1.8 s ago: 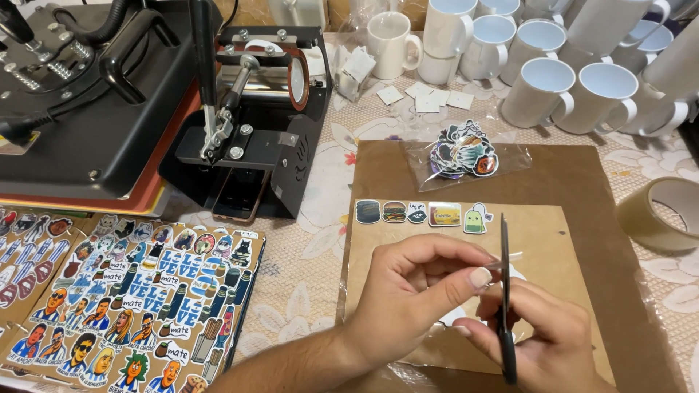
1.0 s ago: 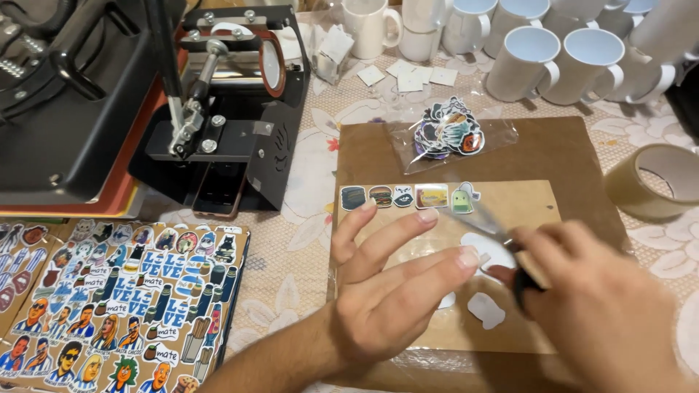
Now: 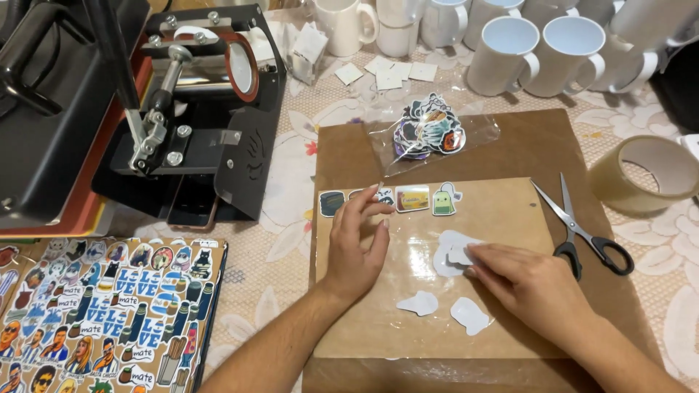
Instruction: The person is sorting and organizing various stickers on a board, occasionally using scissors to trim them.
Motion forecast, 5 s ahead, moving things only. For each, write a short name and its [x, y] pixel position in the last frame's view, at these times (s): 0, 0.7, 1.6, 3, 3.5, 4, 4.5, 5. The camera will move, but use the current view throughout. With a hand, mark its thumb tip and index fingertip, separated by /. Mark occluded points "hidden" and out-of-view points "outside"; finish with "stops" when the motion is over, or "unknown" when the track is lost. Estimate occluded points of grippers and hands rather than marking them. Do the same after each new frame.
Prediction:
bicycle sticker: hidden [455, 251] [456, 257] [477, 275] [490, 336] [464, 266] [498, 326] [488, 341]
Stranger Things lettering sticker: [463, 253] [490, 248] [452, 317] stops
left hand: [381, 224]/[376, 190] [389, 228]/[375, 185] [392, 241]/[397, 217] [387, 247]/[393, 216] [450, 332]/[447, 337] [387, 249]/[361, 201] [469, 342]/[470, 293] [460, 342]/[457, 345]
right hand: [474, 271]/[471, 255] [499, 259]/[502, 250] [475, 278]/[464, 247] [506, 269]/[502, 272] [498, 316]/[505, 319] [484, 283]/[486, 245] [496, 292]/[494, 298] [488, 317]/[488, 312]

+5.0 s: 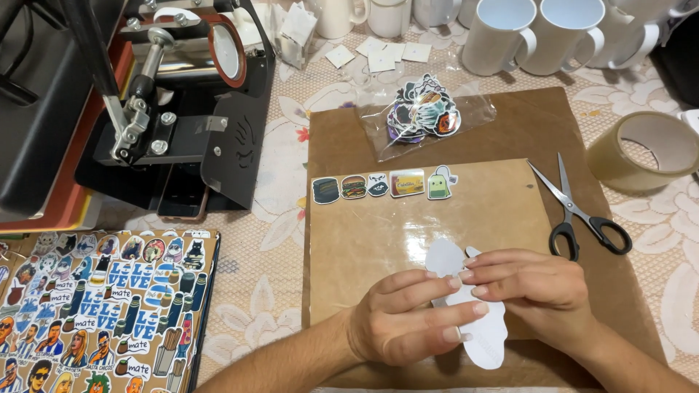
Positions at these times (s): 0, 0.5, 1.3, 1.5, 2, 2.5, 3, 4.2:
bicycle sticker: [481, 327] [448, 262] [534, 130] [528, 134] stops
green alien sticker: [444, 258] [444, 258] [444, 258] [444, 258] [443, 251] [461, 265] [455, 257] [477, 328]
left hand: [454, 329]/[451, 333] [445, 272]/[362, 189] [399, 238]/[347, 180] [389, 236]/[357, 177] [385, 236]/[357, 177] [421, 260]/[373, 179] [434, 263]/[377, 181] [436, 310]/[418, 316]
right hand: [483, 303]/[483, 298] [476, 273]/[477, 241] [542, 138]/[565, 118] [509, 157]/[528, 133] [449, 266]/[446, 239] [470, 268]/[479, 278] [465, 255]/[470, 240] [484, 322]/[475, 315]

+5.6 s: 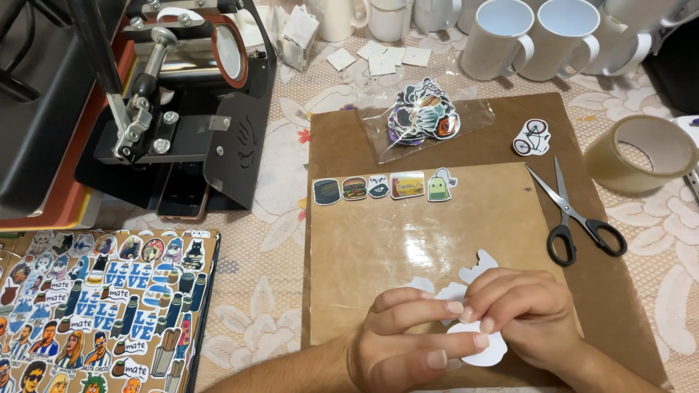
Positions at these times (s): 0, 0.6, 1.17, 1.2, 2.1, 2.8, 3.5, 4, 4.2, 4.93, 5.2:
teacup sticker: [478, 343] [466, 308] [487, 242] [483, 226] [473, 181] [471, 179] stops
Stranger Things lettering sticker: [452, 293] [452, 293] [452, 293] [452, 293] [452, 293] [452, 293] [452, 293] [452, 293] [465, 289] [450, 290] [443, 262]
game controller sticker: [478, 266] [478, 266] [478, 266] [478, 266] [478, 266] [478, 266] [478, 266] [478, 266] [478, 266] [470, 274] [467, 277]
left hand: [449, 350]/[443, 356] [455, 302]/[432, 283] [439, 280]/[393, 221] [435, 275]/[390, 217] [417, 251]/[389, 194] [418, 254]/[409, 206] [407, 251]/[429, 232] [446, 336]/[447, 287] [445, 317]/[440, 292] [429, 292]/[449, 274] [429, 263]/[431, 225]
right hand: [478, 325]/[486, 333] [472, 319]/[481, 307] [489, 247]/[491, 238] [497, 235]/[500, 224] [472, 174]/[485, 159] [468, 176]/[487, 160] [446, 243]/[443, 242] [499, 221]/[495, 211] [490, 230]/[489, 204] [463, 289]/[444, 250] [467, 267]/[469, 211]

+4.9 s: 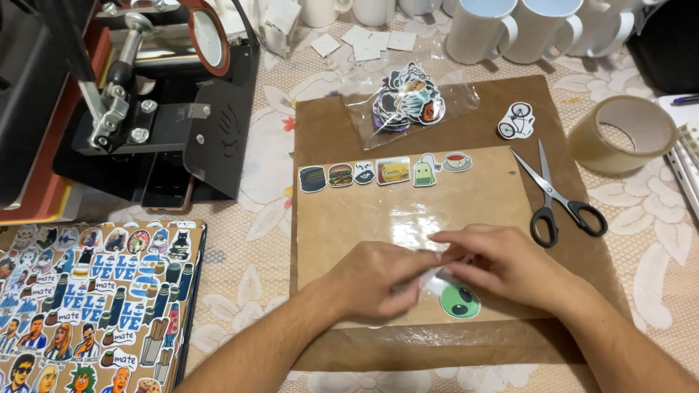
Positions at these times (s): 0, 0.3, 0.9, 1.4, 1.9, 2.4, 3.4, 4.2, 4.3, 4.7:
green alien sticker: [460, 301] [460, 301] [460, 301] [460, 301] [478, 279] [489, 269] stops
Stranger Things lettering sticker: [434, 275] [429, 248] [410, 227] [410, 233] stops
game controller sticker: [456, 261] [453, 263] [450, 254] [459, 227] stops
gray cartoon animal sticker: hidden [447, 297] [447, 297] [447, 297] [447, 297] [452, 282] [442, 257] [481, 304] stops
left hand: [414, 279]/[434, 261] [414, 250]/[416, 212] [405, 229]/[402, 216] [405, 232]/[408, 214] [448, 322]/[445, 281] [441, 284]/[462, 289] [423, 253]/[422, 251] [367, 147]/[346, 139] [363, 116]/[344, 136] [354, 82]/[345, 87]
right hand: [449, 275]/[430, 237] [452, 253]/[454, 198] [467, 265]/[445, 218] [471, 233]/[478, 180] [488, 294]/[447, 223] [481, 250]/[473, 186] [465, 268]/[463, 256] [483, 102]/[505, 57] [480, 102]/[506, 59] [512, 111]/[544, 61]

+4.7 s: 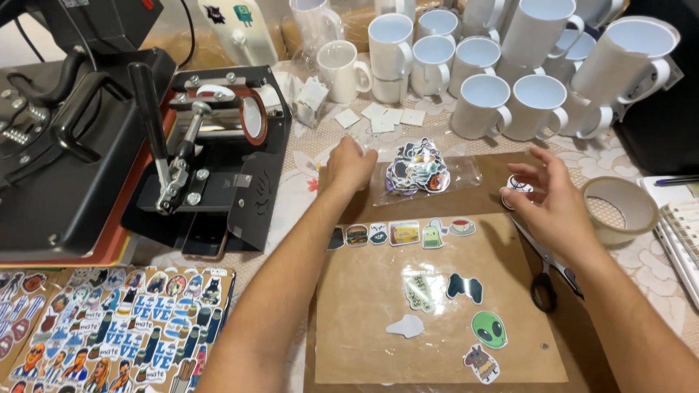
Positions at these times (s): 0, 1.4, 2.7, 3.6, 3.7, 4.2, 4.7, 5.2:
roll of clear packing tape: [615, 210] [615, 210] outside [614, 202] stops
clear plastic bag: [422, 175] [299, 129] [599, 209] [585, 186] stops
pile of assorted stickers: [417, 168] [372, 176] [372, 176] [369, 168] [369, 166] [361, 172] stops
orange round sticker: [437, 181] [385, 198] [385, 198] [382, 193] [380, 192] [330, 191] [314, 191] [315, 193]
left hand: [369, 153]/[361, 156] [257, 103]/[256, 72] [562, 197]/[588, 179] [388, 201]/[380, 184] [377, 193]/[381, 193] [326, 192]/[322, 180] [310, 193]/[304, 179] [315, 192]/[310, 179]
right hand: [503, 190]/[530, 148] [515, 247]/[557, 211] outside [511, 237]/[494, 230] [502, 246]/[487, 243] [385, 193]/[397, 149] [385, 191]/[410, 144] [399, 186]/[428, 135]

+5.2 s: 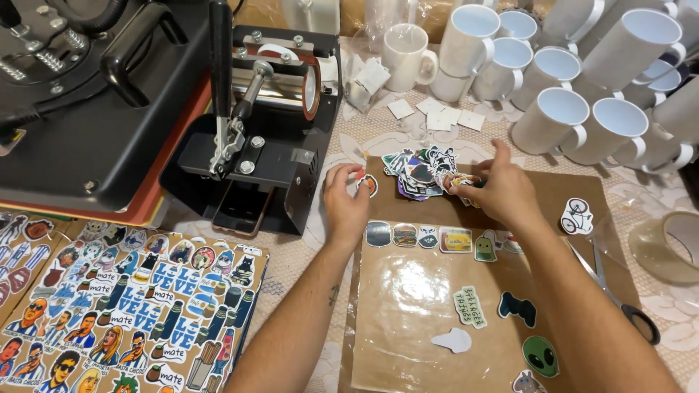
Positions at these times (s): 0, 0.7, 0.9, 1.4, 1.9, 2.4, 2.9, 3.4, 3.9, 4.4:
hot dog sticker: [463, 181] [472, 158] [472, 159] [465, 213] [547, 312] [571, 368] [557, 372] [571, 371] [546, 291] [540, 234]
beer glass sticker: hidden [485, 169] [487, 172] [464, 242] [462, 272] [460, 315] stops
left hand: [364, 184]/[362, 170] [361, 181]/[353, 161] [369, 175]/[359, 159] [446, 226]/[458, 216] [510, 352]/[515, 332] outside/[542, 382] outside outside [529, 319]/[512, 291] [530, 286]/[533, 249]
right hand: [457, 192]/[496, 145] [479, 161]/[496, 121] [487, 160]/[502, 127] [462, 235]/[474, 184] [579, 354]/[585, 333] [555, 384]/[561, 365] [588, 377]/[578, 370] outside/[573, 360] [572, 305]/[573, 293] [559, 234]/[556, 230]

